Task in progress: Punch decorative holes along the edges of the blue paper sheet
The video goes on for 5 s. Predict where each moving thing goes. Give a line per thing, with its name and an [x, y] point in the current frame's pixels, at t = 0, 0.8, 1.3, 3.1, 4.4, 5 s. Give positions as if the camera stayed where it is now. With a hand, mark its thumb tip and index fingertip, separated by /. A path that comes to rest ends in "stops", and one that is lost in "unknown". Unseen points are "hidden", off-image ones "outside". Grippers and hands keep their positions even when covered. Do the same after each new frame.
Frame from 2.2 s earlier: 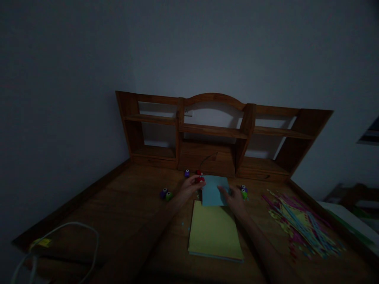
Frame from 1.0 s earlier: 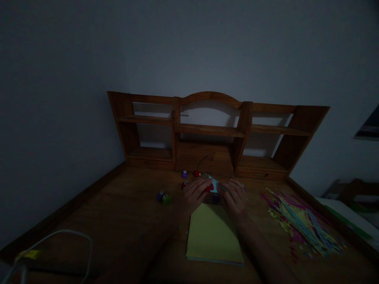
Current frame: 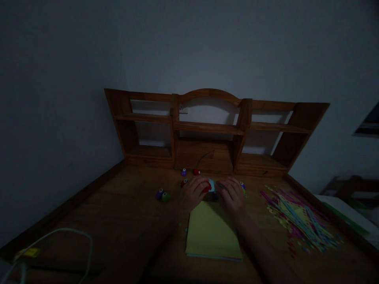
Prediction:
blue paper sheet: [213, 185] [213, 183] [209, 184] [220, 179] [219, 181] [212, 187]
red craft punch: [207, 188] [208, 185] [204, 187] [199, 176] [193, 176] [194, 175]
left hand: [207, 191]/[211, 186] [207, 188]/[211, 182] [204, 187]/[209, 184] [204, 178]/[199, 172] [199, 175]/[200, 180] [200, 176]/[200, 180]
right hand: [219, 189]/[216, 191] [220, 188]/[213, 184] [217, 191]/[211, 188] [225, 178]/[225, 179] [225, 179]/[224, 178] [226, 178]/[227, 172]

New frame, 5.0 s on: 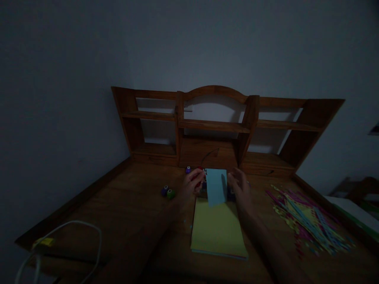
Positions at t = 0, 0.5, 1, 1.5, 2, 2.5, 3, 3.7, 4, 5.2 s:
blue paper sheet: [217, 185] [215, 203] [215, 206] [215, 205] [215, 204] [215, 201] [214, 202] [211, 180] [220, 174] [224, 172]
red craft punch: [199, 173] [207, 190] [208, 192] [207, 193] [205, 190] hidden hidden [193, 177] [192, 171] [196, 172]
left hand: [205, 174]/[205, 178] [215, 186]/[217, 190] [216, 189]/[219, 192] [214, 191]/[216, 193] [213, 188]/[214, 191] [198, 169]/[196, 179] [209, 176]/[209, 188] [194, 164]/[199, 170] [197, 168]/[198, 173] [200, 176]/[199, 168]
right hand: [231, 177]/[232, 170] [219, 189]/[220, 196] [219, 187]/[219, 195] [218, 188]/[219, 195] [220, 187]/[221, 193] [222, 187]/[222, 192] [227, 182]/[225, 190] [219, 184]/[216, 184] [227, 179]/[224, 177] [230, 178]/[228, 177]

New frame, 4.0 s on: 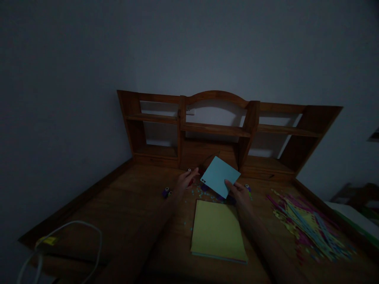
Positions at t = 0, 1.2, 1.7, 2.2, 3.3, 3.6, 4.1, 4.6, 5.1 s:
blue paper sheet: [220, 177] [225, 175] [227, 173] hidden [223, 173] [223, 174] [222, 179] stops
red craft punch: [194, 174] [197, 175] [201, 178] [205, 181] [206, 183] [205, 179] stops
left hand: [198, 170]/[199, 176] [201, 179]/[200, 171] [207, 181]/[206, 176] [212, 189]/[210, 180] [213, 190]/[211, 183] [212, 185]/[209, 178] [210, 182]/[207, 176] stops

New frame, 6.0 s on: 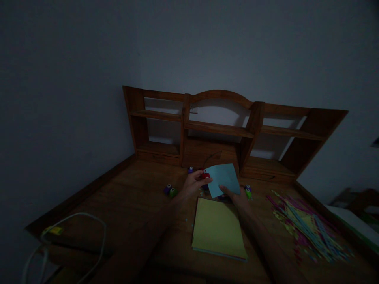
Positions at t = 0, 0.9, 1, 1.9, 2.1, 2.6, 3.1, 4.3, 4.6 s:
red craft punch: [205, 176] [204, 176] [204, 176] [204, 176] [205, 177] [205, 177] [208, 179] [214, 185] [213, 185]
left hand: [212, 179]/[210, 177] [212, 179]/[209, 177] [212, 179]/[209, 177] [212, 179]/[209, 178] [213, 180]/[210, 177] [213, 181]/[210, 177] [214, 186]/[214, 176] [213, 187]/[219, 183] [213, 187]/[218, 182]

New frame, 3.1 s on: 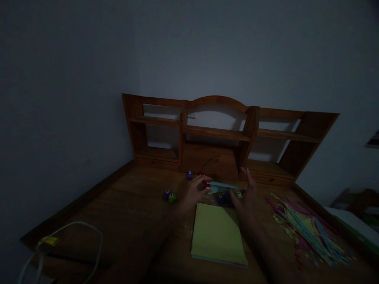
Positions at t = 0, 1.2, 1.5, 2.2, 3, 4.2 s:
blue paper sheet: [221, 186] [219, 188] [220, 190] [219, 191] [220, 191] [214, 211]
red craft punch: [207, 184] [212, 189] [211, 190] [211, 190] [201, 194] hidden
left hand: [213, 191]/[212, 181] [211, 192]/[217, 188] [211, 192]/[216, 186] [211, 192]/[214, 186] [207, 198]/[206, 196] [214, 190]/[213, 191]

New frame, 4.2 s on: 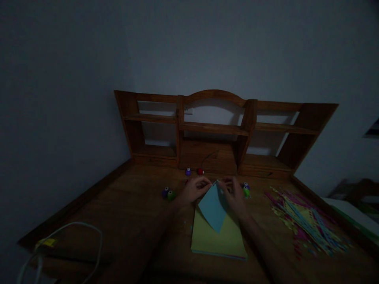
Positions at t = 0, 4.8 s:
blue paper sheet: [213, 207] [220, 220]
left hand: [212, 186]/[212, 187] outside
right hand: [221, 184]/[222, 182] [240, 216]/[245, 235]

